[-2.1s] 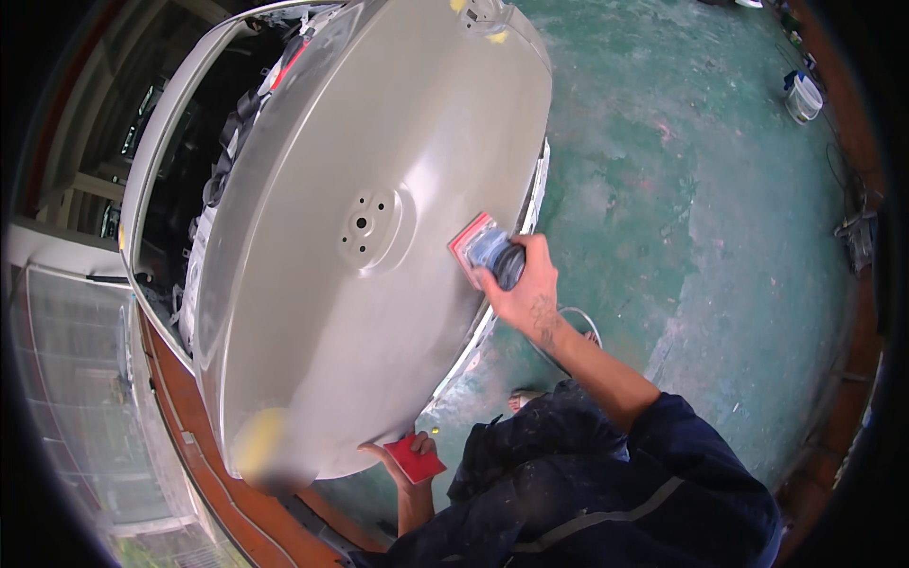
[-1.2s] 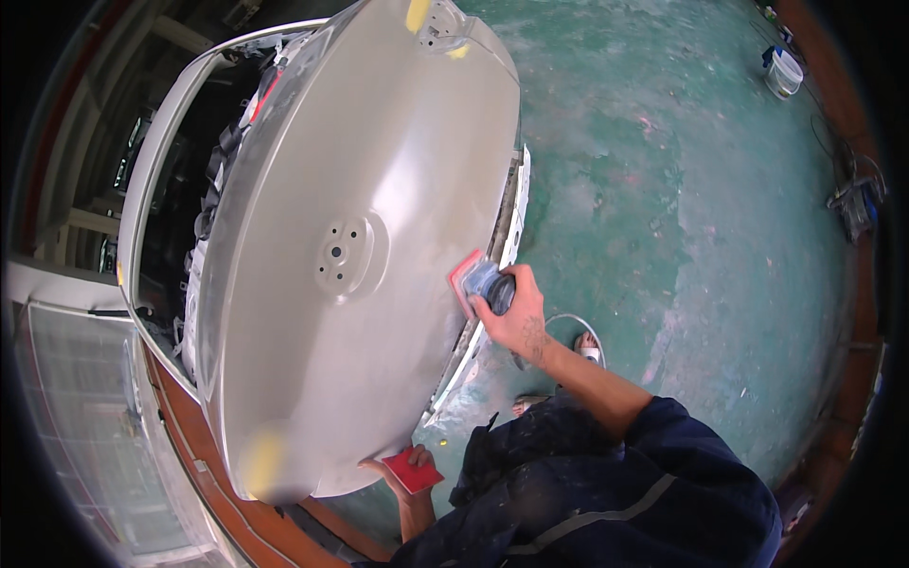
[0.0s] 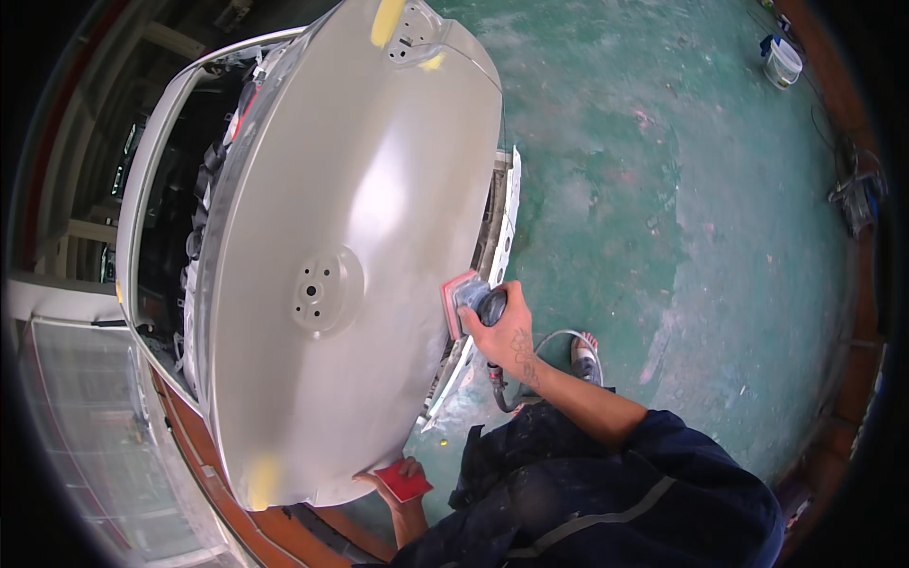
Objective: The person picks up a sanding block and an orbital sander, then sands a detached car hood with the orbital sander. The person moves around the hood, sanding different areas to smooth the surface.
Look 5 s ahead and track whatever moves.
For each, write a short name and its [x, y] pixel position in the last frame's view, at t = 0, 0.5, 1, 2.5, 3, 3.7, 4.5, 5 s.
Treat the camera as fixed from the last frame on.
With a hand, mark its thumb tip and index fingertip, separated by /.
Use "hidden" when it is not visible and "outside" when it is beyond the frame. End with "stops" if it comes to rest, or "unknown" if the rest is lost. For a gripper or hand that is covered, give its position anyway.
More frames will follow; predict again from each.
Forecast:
orbital sander with pink pad: [473, 302] [473, 247] [452, 335] [448, 308] [476, 264] [449, 351] [467, 277] [453, 334]
red sanding block: [402, 481] [404, 483] [402, 489] [371, 509] stops
left hand: [347, 477]/[384, 447] [349, 474]/[389, 449] [349, 474]/[390, 448] [327, 493]/[353, 479] stops
right hand: [465, 308]/[498, 290] [469, 259]/[500, 234] [443, 348]/[477, 323] [441, 314]/[480, 297] [467, 272]/[506, 255] [444, 355]/[477, 340] [460, 283]/[497, 271] [446, 345]/[480, 325]

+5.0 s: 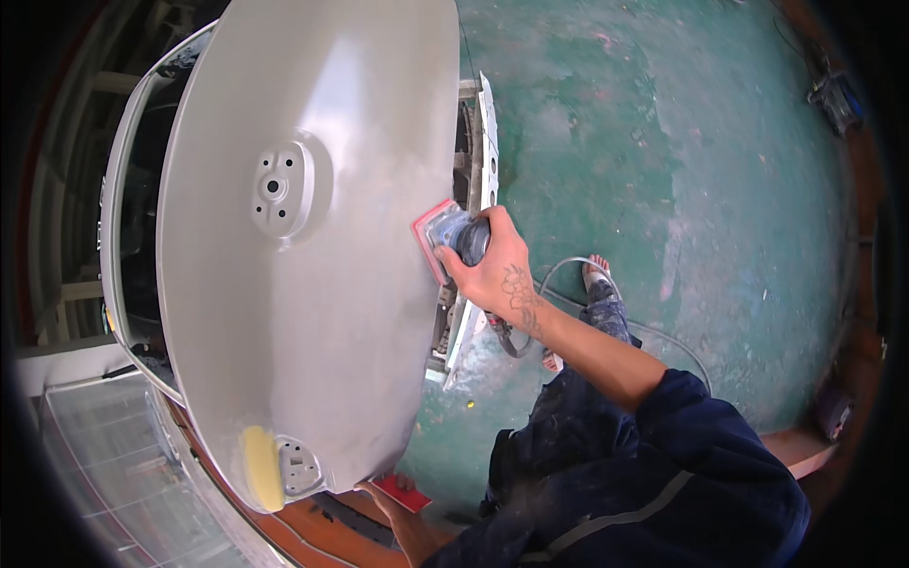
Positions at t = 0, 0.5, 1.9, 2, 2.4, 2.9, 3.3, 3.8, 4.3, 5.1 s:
orbital sander with pink pad: [450, 237] [453, 257] [446, 227] [440, 274] [457, 185] [431, 296] [411, 323] [428, 262] [436, 339] [456, 246]
right hand: [445, 251]/[479, 221] [449, 269]/[481, 240] [446, 254]/[471, 208] [448, 304]/[460, 255] [463, 213]/[480, 167] [442, 326]/[453, 279] [420, 354]/[434, 308] [426, 294]/[453, 253] [437, 361]/[459, 328] [447, 256]/[483, 234]

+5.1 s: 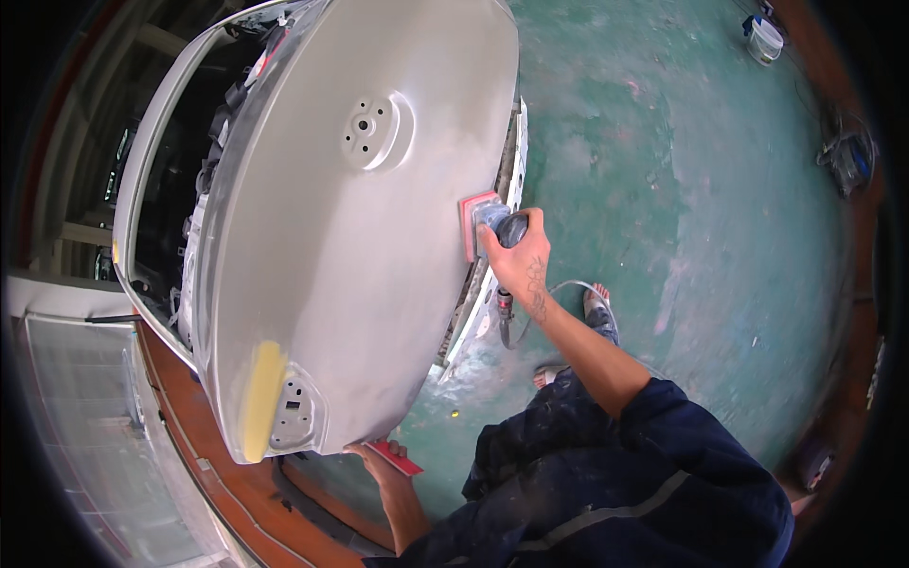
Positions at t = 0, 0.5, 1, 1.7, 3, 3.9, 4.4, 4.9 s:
orbital sander with pink pad: [491, 224] [482, 241] [488, 241] [461, 291] [474, 232] [487, 212] [491, 208] [485, 186]
red sanding block: [393, 457] [397, 456] [398, 457] [396, 455] [453, 405] [455, 398] stops
left hand: [339, 446]/[373, 433] [342, 448]/[375, 433] [342, 449]/[376, 434] [342, 444]/[374, 431] [390, 399]/[423, 360] [390, 385]/[421, 353] stops
right hand: [482, 231]/[514, 220] [476, 250]/[507, 225] [481, 253]/[512, 230] [453, 316]/[479, 280] [479, 262]/[493, 214] [488, 240]/[508, 198] [485, 237]/[510, 195] [476, 211]/[505, 170]

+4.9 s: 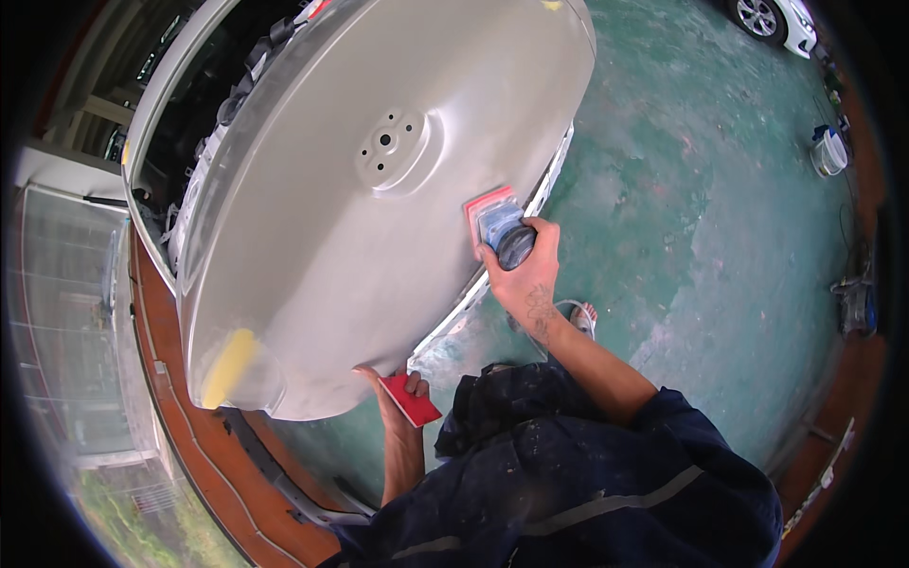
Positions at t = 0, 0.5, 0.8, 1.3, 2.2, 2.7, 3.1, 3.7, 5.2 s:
orbital sander with pink pad: [500, 227] [493, 241] [508, 235] [486, 279] [499, 251] [481, 275] [486, 272] [517, 223] [485, 257]
red sanding block: [411, 399] [411, 400] [405, 404] [398, 408] [396, 407] stops
left hand: [352, 371]/[392, 353] [353, 370]/[391, 351] [348, 372]/[392, 354] [344, 367]/[399, 353] [339, 367]/[401, 351] stops
right hand: [482, 249]/[525, 218] [475, 262]/[520, 234] [492, 252]/[533, 228] [473, 289]/[514, 275] [486, 254]/[529, 252] [467, 286]/[510, 277] [474, 281]/[515, 273] [506, 226]/[546, 227] [470, 269]/[517, 259]

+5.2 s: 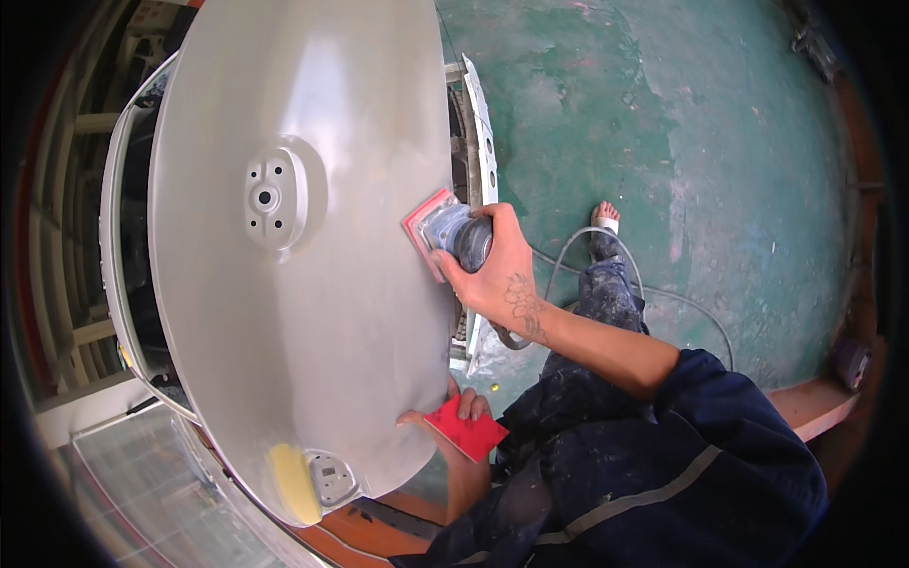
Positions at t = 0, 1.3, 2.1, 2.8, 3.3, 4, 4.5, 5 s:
orbital sander with pink pad: [447, 233] [466, 266] [457, 230] [455, 219] [454, 303] [455, 232] [459, 239] [466, 253]
right hand: [441, 255]/[480, 212] [461, 291]/[492, 251] [451, 243]/[490, 210] [446, 240]/[488, 203] [452, 331]/[476, 286] [452, 258]/[482, 215] [455, 271]/[484, 227] [460, 278]/[490, 233]

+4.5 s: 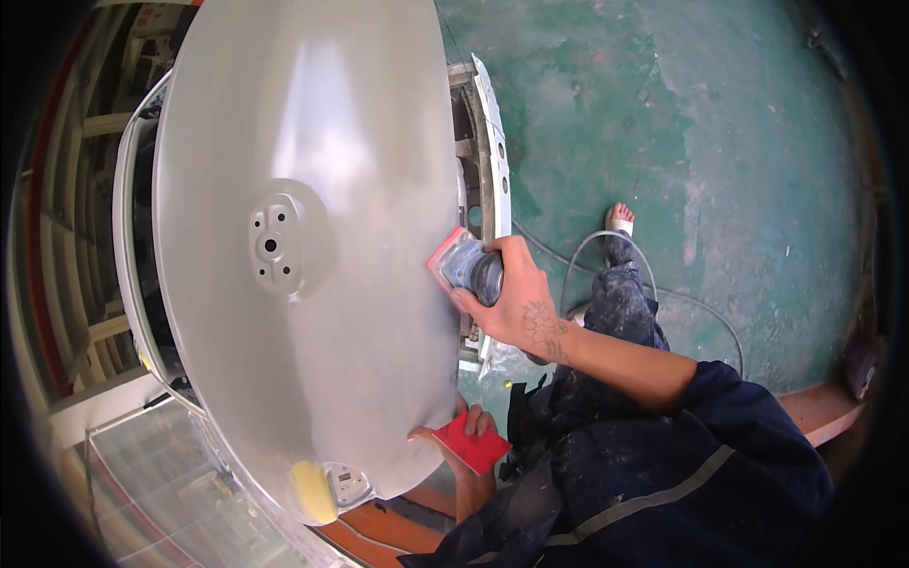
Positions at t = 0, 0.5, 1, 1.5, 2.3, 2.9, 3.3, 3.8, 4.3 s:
orbital sander with pink pad: [466, 267] [473, 281] [476, 282] [454, 257] [449, 215] [446, 85] [411, 229] [362, 204] [370, 20]
red sanding block: [472, 443] [473, 442] [474, 442] [473, 439] [474, 439] [474, 439] [477, 434] [487, 424] [497, 403]
left hand: [407, 434]/[449, 392] [405, 433]/[446, 390] [406, 432]/[449, 392] [404, 432]/[445, 388] [404, 432]/[448, 385] [408, 431]/[448, 393] [413, 434]/[446, 395] [430, 441]/[450, 404] [442, 416]/[453, 376]
right hand: [462, 299]/[491, 255] [468, 305]/[498, 260] [472, 308]/[500, 266] [453, 280]/[485, 237] [447, 246]/[478, 196] [439, 97]/[475, 66] [428, 266]/[434, 210] [408, 227]/[371, 188] [384, 42]/[392, 6]

